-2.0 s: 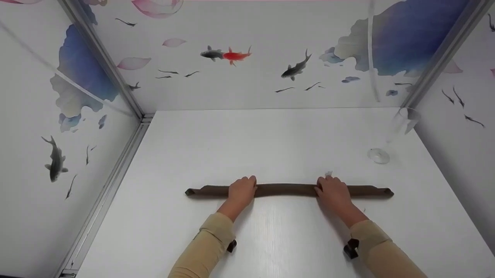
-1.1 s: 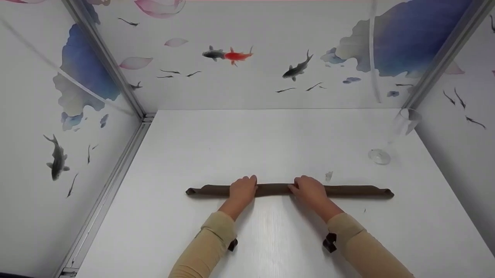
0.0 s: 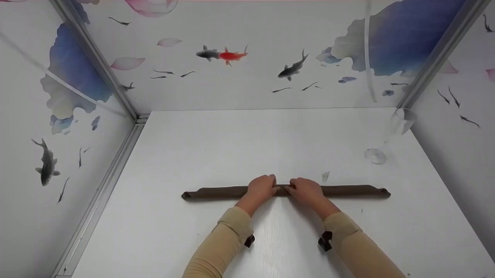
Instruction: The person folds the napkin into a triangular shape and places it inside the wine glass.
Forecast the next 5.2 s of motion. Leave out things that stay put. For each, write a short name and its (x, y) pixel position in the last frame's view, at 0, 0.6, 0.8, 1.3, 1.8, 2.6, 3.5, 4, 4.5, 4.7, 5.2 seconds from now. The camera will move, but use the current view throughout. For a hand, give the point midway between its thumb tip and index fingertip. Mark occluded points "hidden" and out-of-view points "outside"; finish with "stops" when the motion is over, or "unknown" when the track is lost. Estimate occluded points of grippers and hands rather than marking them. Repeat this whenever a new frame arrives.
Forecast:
brown cloth napkin: (283, 190) (283, 190) (282, 190) (283, 191) (283, 191) (285, 160) (286, 130) (285, 121) stops
left hand: (279, 188) (281, 186) (282, 188) (279, 191) (280, 190) (280, 160) (280, 132) (279, 125) (279, 121) stops
right hand: (293, 190) (290, 186) (290, 189) (291, 191) (292, 190) (294, 162) (299, 133) (298, 124) (296, 121) (296, 121) (298, 126)

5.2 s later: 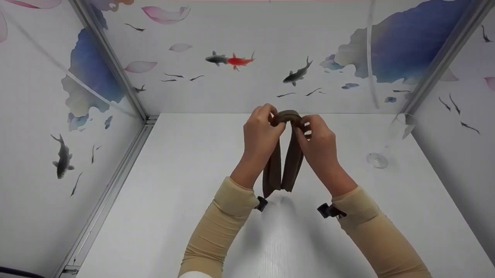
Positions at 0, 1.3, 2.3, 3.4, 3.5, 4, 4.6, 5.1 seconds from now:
brown cloth napkin: (288, 118) (291, 136) (286, 150) (285, 157) (284, 157) (283, 160) (281, 158) (289, 155)
left hand: (283, 120) (288, 126) (293, 156) (289, 159) (289, 159) (289, 160) (287, 156) (292, 157)
right hand: (301, 126) (289, 139) (295, 144) (294, 139) (294, 139) (293, 144) (291, 144) (311, 148)

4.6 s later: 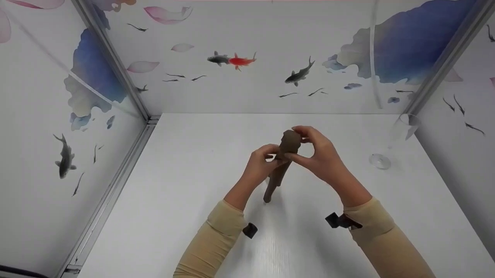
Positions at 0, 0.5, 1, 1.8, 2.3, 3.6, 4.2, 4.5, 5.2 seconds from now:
brown cloth napkin: (283, 159) (291, 156) (296, 154) (300, 153) (294, 152) (283, 148) (278, 157) (276, 155) (270, 144)
clear wine glass: (397, 138) (397, 138) (397, 138) (397, 137) (396, 137) (359, 151) (324, 160) (308, 162) (289, 162)
left hand: (289, 156) (294, 158) (300, 153) (305, 153) (297, 151) (280, 143) (282, 149) (280, 152) (273, 142)
right hand: (293, 145) (313, 149) (364, 143) (408, 127) (405, 126) (367, 138) (330, 148) (314, 150) (294, 151)

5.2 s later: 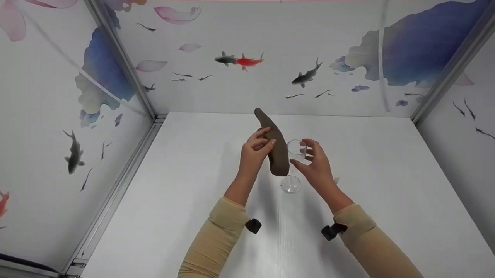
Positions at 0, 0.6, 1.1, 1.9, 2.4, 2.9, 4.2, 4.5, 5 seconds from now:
brown cloth napkin: (276, 144) (281, 131) (294, 127) (300, 104) (306, 104) (301, 116) (296, 130) (295, 126) (297, 110)
left hand: (279, 143) (285, 134) (296, 136) (296, 124) (296, 119) (297, 125) (293, 130) (295, 129) (299, 120)
right hand: (300, 152) (306, 144) (305, 132) (298, 130) (304, 128) (304, 134) (303, 141) (302, 139) (301, 129)

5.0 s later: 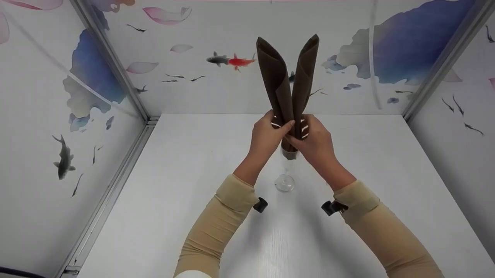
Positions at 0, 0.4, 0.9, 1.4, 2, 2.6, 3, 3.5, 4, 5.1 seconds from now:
brown cloth napkin: (289, 110) (290, 112) (290, 117) (291, 124) (290, 122) (290, 123) (289, 124) (290, 127) (289, 129) (290, 140)
left hand: (292, 120) (291, 122) (292, 127) (291, 132) (291, 132) (292, 130) (291, 133) (291, 137) (291, 140) (282, 133)
right hand: (294, 129) (294, 131) (294, 136) (293, 141) (296, 137) (294, 139) (292, 139) (292, 142) (293, 145) (305, 138)

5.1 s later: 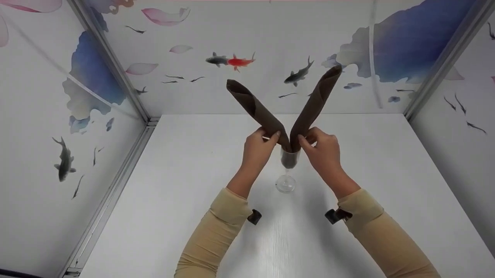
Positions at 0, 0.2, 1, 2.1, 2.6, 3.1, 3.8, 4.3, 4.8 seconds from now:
left hand: (281, 134) (278, 136) (272, 152) (266, 151) (266, 155) (262, 162) (275, 186) (288, 195) (287, 196)
right hand: (304, 138) (307, 139) (314, 148) (310, 145) (309, 148) (314, 155) (302, 188) (293, 198) (292, 199)

